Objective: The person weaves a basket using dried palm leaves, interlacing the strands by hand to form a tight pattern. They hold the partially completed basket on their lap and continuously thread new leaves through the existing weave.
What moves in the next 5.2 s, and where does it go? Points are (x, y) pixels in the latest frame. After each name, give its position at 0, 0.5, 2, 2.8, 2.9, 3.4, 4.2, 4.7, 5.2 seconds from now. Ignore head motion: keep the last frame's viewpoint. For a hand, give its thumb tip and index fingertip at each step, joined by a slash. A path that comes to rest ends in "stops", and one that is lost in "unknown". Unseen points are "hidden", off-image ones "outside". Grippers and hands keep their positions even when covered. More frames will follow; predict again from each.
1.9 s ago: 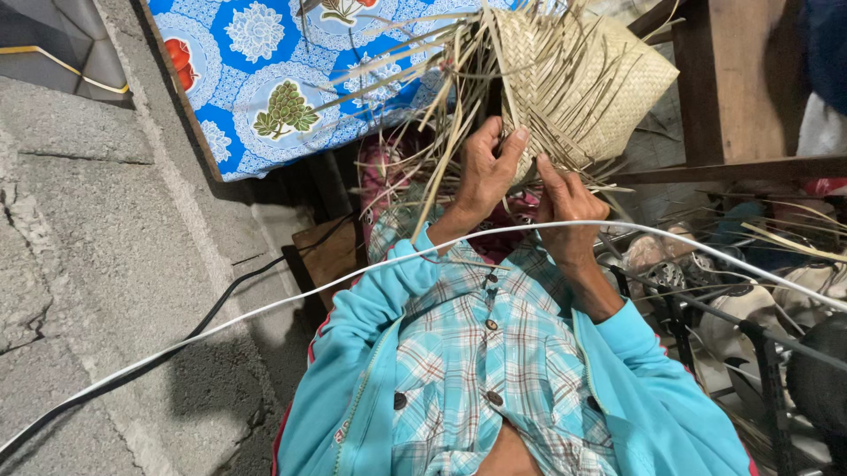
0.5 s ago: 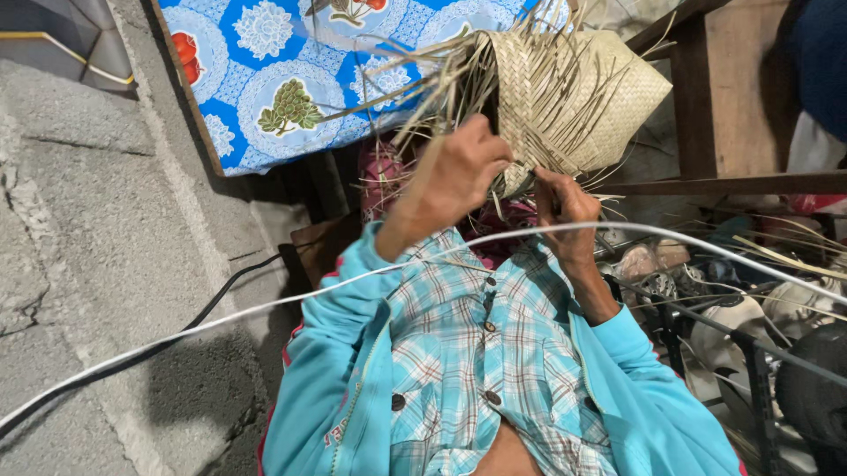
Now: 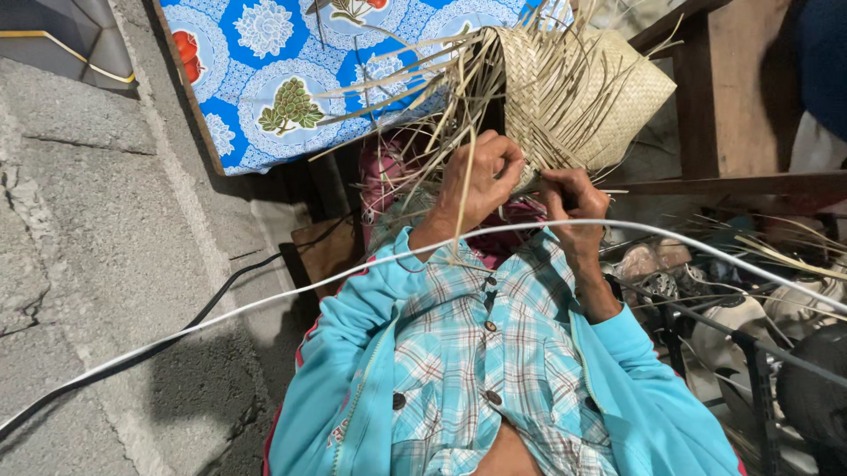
left hand: (519, 163)/(516, 159) (520, 164)/(514, 164) (521, 165)/(515, 160) (521, 166)/(509, 154) (517, 169)/(492, 161) (532, 170)/(528, 164) (530, 166)/(527, 161) (532, 154)/(521, 132) (523, 140)/(523, 154)
right hand: (548, 184)/(548, 173) (547, 187)/(547, 180) (543, 185)/(544, 178) (542, 193)/(538, 170) (549, 196)/(546, 168) (549, 196)/(546, 165) (571, 269)/(568, 240) (622, 260)/(614, 240) (570, 200)/(563, 167)

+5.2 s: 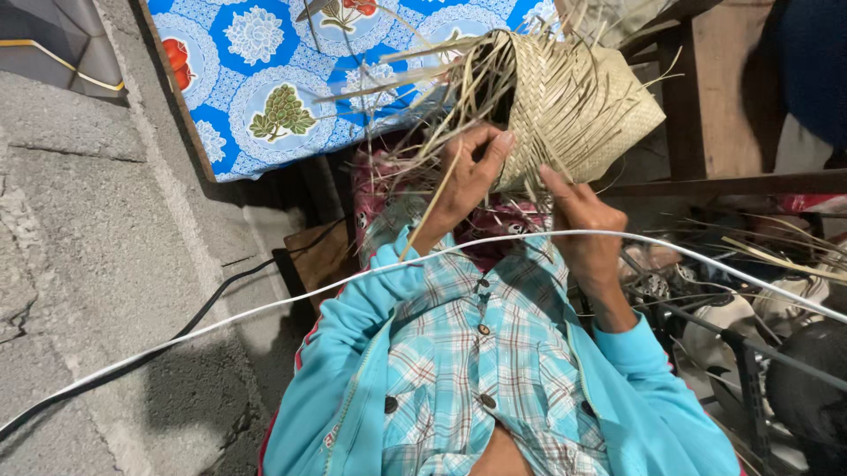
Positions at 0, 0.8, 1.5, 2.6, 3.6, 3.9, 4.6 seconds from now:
left hand: (508, 139)/(509, 153) (512, 149)/(506, 160) (515, 159)/(508, 168) (517, 155)/(512, 169) (519, 162)/(509, 168) (503, 171)/(496, 171) (491, 190)/(502, 190)
right hand: (556, 197)/(547, 165) (533, 202)/(522, 168) (535, 203)/(525, 171) (535, 190)/(533, 171) (528, 175)/(533, 169) (521, 180)/(522, 174) (529, 177)/(529, 170)

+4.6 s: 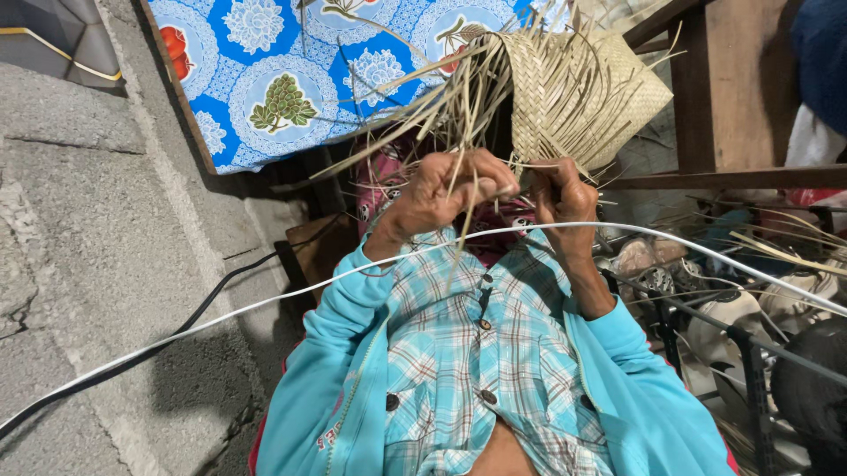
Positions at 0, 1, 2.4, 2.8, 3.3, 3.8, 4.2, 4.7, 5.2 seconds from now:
left hand: (496, 188)/(507, 189) (497, 182)/(495, 176) (515, 170)/(509, 168) (499, 175)/(495, 167) (502, 169)/(501, 169) (502, 175)/(499, 168) (514, 171)/(508, 164) (522, 156)/(511, 148) (528, 170)/(521, 161)
right hand: (535, 175)/(535, 167) (533, 178)/(534, 172) (532, 177)/(529, 173) (540, 174)/(540, 174) (546, 174)/(547, 173) (540, 177)/(541, 175) (532, 186)/(531, 171) (549, 214)/(526, 174) (562, 230)/(536, 188)

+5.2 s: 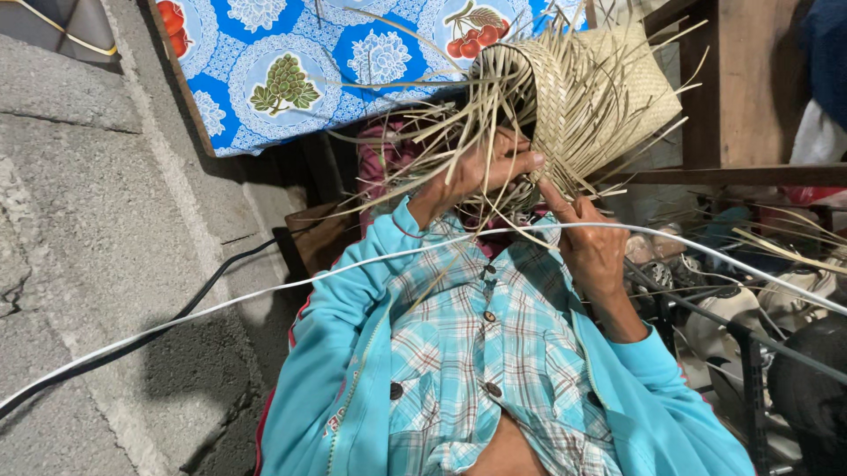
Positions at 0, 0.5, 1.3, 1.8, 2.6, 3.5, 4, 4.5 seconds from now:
partly woven palm leaf basket: (589, 100) (586, 101) (575, 98) (578, 103) (591, 89) (592, 82) stops
left hand: (535, 162)/(527, 153) (538, 169)/(534, 174) (513, 143)/(510, 158) (520, 184)/(506, 119) (531, 133)/(520, 139) (528, 125)/(522, 138) (531, 131)/(529, 124) (534, 138)/(534, 119)
right hand: (568, 224)/(543, 181) (570, 214)/(548, 181) (640, 257)/(624, 220) (797, 244)/(800, 201) (555, 187)/(550, 162) (555, 181)/(548, 159) (552, 174)/(546, 156) (552, 165)/(548, 152)

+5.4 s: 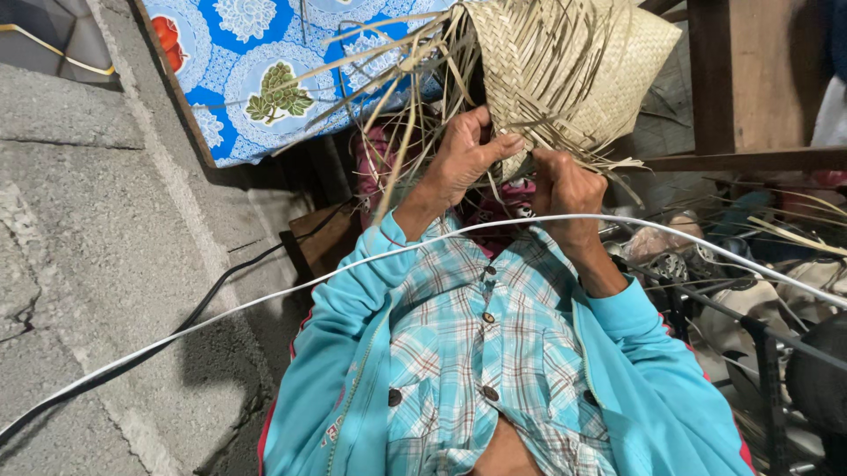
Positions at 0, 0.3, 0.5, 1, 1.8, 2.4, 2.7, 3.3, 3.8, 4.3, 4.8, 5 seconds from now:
left hand: (519, 140)/(524, 123) (511, 128)/(521, 127) (514, 128)/(525, 130) (506, 112)/(500, 152) (515, 120)/(509, 150) (512, 120)/(506, 152) (517, 126)/(499, 150) (522, 130)/(511, 150) (519, 128)/(524, 131) (519, 134)/(531, 134) (526, 135)/(523, 149) (533, 137)/(534, 141)
right hand: (541, 156)/(541, 156) (544, 175)/(535, 149) (548, 174)/(534, 151) (550, 174)/(537, 154) (548, 178)/(537, 155) (543, 166)/(543, 156) (544, 172)/(542, 163) (543, 168)/(545, 163) (556, 175)/(555, 168) (560, 185)/(552, 165) (586, 213)/(572, 176) (578, 210)/(563, 172)

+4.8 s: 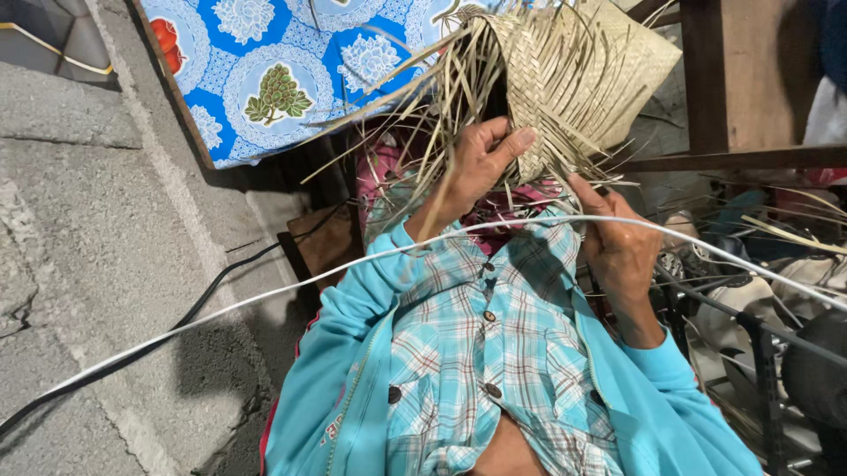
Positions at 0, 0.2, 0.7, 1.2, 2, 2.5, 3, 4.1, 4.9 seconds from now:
partly woven palm leaf basket: (580, 83) (583, 83) (580, 89) (568, 81) (556, 94) (548, 100) (559, 98) (552, 103) (525, 97)
left hand: (529, 136)/(526, 150) (537, 138)/(538, 142) (528, 136)/(530, 150) (516, 130)/(527, 140) (498, 100)/(483, 58) (531, 136)/(541, 137) (542, 194)/(546, 190) (527, 148)/(533, 145) (486, 149)/(488, 150)
right hand: (589, 213)/(576, 176) (581, 210)/(566, 172) (569, 198)/(551, 163) (560, 192)/(548, 157) (529, 196)/(523, 180) (540, 216)/(530, 190) (594, 176)/(586, 177) (572, 222)/(575, 202) (532, 173)/(534, 170)

